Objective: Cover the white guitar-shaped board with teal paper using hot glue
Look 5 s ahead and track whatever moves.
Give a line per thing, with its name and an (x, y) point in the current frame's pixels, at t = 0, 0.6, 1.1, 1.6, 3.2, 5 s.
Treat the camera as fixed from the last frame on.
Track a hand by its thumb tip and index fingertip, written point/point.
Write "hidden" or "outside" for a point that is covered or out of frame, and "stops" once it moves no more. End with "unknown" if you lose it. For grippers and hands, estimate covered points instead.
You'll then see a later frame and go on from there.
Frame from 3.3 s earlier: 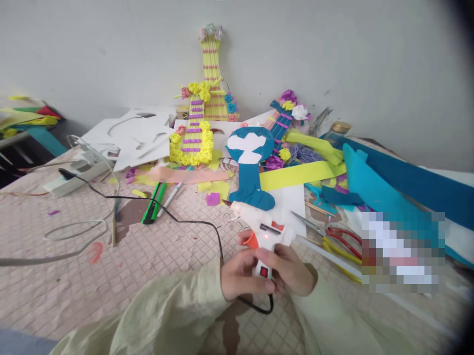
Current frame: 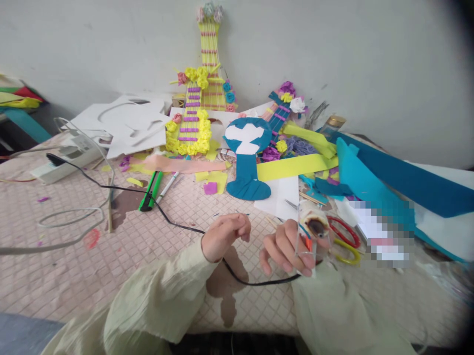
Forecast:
white hot glue gun: hidden (293, 241) (286, 245) (321, 220) (347, 190) hidden
teal and white guitar-shaped board: (247, 157) (247, 157) (247, 157) (247, 157) (252, 154) (249, 206)
left hand: (248, 218)/(242, 237) (236, 206)/(232, 220) (249, 221)/(253, 223) (236, 210)/(229, 214) (236, 171)/(236, 173) (224, 221)/(227, 223)

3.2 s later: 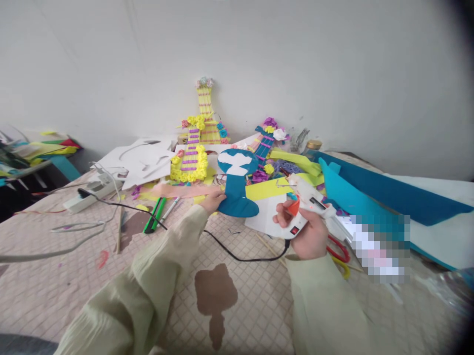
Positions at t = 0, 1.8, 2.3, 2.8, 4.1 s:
white hot glue gun: (302, 203) hidden hidden (259, 225) (265, 220)
teal and white guitar-shaped board: (236, 178) (236, 222) (236, 222) (236, 223) (240, 228)
left hand: (226, 193)/(228, 195) (217, 239)/(219, 241) (219, 237)/(217, 239) (215, 236)/(215, 239) (221, 228)/(220, 232)

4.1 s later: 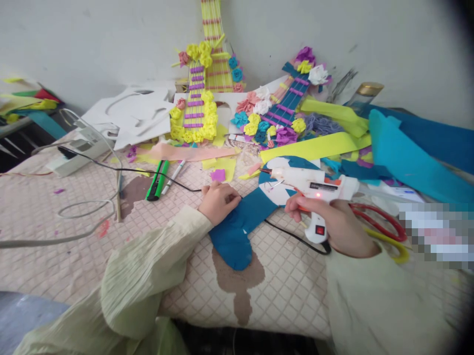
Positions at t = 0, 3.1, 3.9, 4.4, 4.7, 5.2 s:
white hot glue gun: (313, 188) (349, 191) (342, 196) (360, 190) (330, 203) (307, 212)
teal and white guitar-shaped board: (265, 197) (268, 209) (266, 193) (249, 157) (239, 136) (228, 111)
left hand: (240, 197)/(237, 202) outside/(139, 335) (232, 241)/(228, 213) unknown
right hand: (296, 196)/(291, 209) (332, 195)/(316, 203) (325, 205)/(310, 211) (343, 198)/(324, 208) (317, 215)/(301, 227) (292, 222)/(285, 235)

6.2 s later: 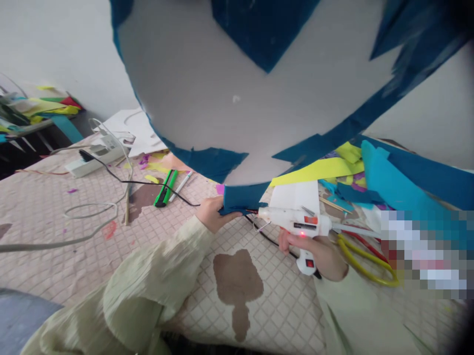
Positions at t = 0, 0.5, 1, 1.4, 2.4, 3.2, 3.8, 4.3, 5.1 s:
teal and white guitar-shaped board: (256, 148) (251, 147) (257, 149) (266, 154) (260, 153) (259, 153) (260, 154) (261, 155) (158, 116)
left hand: (243, 214)/(236, 207) (241, 212)/(234, 208) (240, 212)/(237, 208) (244, 213)/(236, 210) (242, 210)/(236, 209) (242, 211)/(233, 208) (240, 210)/(234, 208) (240, 210)/(234, 209) (210, 184)/(199, 189)
right hand: (286, 233)/(287, 250) (287, 234)/(290, 253) (286, 235)/(291, 257) (285, 236)/(291, 256) (284, 236)/(291, 257) (285, 236)/(293, 256) (286, 233)/(294, 257) (284, 232)/(295, 257) (281, 226)/(273, 234)

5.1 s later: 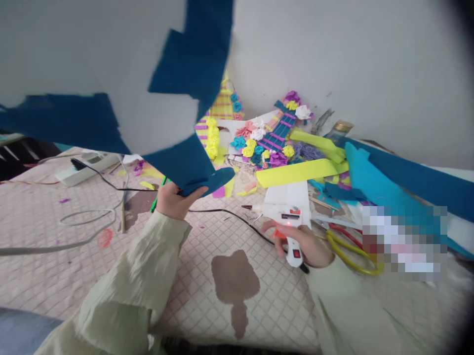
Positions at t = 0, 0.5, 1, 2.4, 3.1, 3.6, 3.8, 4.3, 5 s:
white hot glue gun: (286, 221) (226, 221) hidden (210, 226) stops
teal and white guitar-shaped board: (156, 128) (6, 97) hidden (258, 203) (260, 209) (262, 217) (263, 218) (266, 221) (259, 218)
thin wooden stick: hidden (300, 249) (301, 244) (291, 298) (293, 299) (298, 307) (300, 312) (303, 307) (341, 257)
left hand: (205, 189)/(195, 194) (160, 186)/(148, 185) unknown
right hand: (274, 225)/(267, 233) (212, 218)/(217, 226) (297, 242)/(293, 239) (325, 310)/(314, 301) (315, 304)/(292, 295) (314, 306)/(291, 297) (313, 308)/(293, 300) (318, 304)/(293, 290) (346, 269)/(331, 254)

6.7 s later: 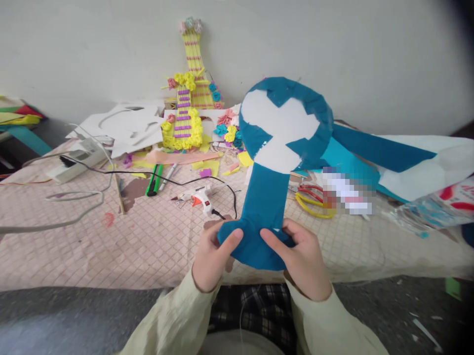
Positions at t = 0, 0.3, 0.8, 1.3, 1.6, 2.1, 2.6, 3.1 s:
teal and white guitar-shaped board: (272, 170) (272, 169) (276, 166) (287, 161) (285, 161) (276, 161) (271, 163) (273, 167)
left hand: (242, 228)/(242, 234) (244, 230)/(244, 243) (250, 243)/(238, 264) (246, 228)/(246, 231) (246, 226)/(246, 230) (246, 228)/(238, 230) stops
right hand: (262, 231)/(265, 237) (263, 230)/(264, 231) (261, 233)/(262, 226) (256, 237)/(259, 232) (253, 236)/(257, 230) (250, 230)/(253, 225) (253, 229)/(252, 227) (256, 228)/(257, 229)

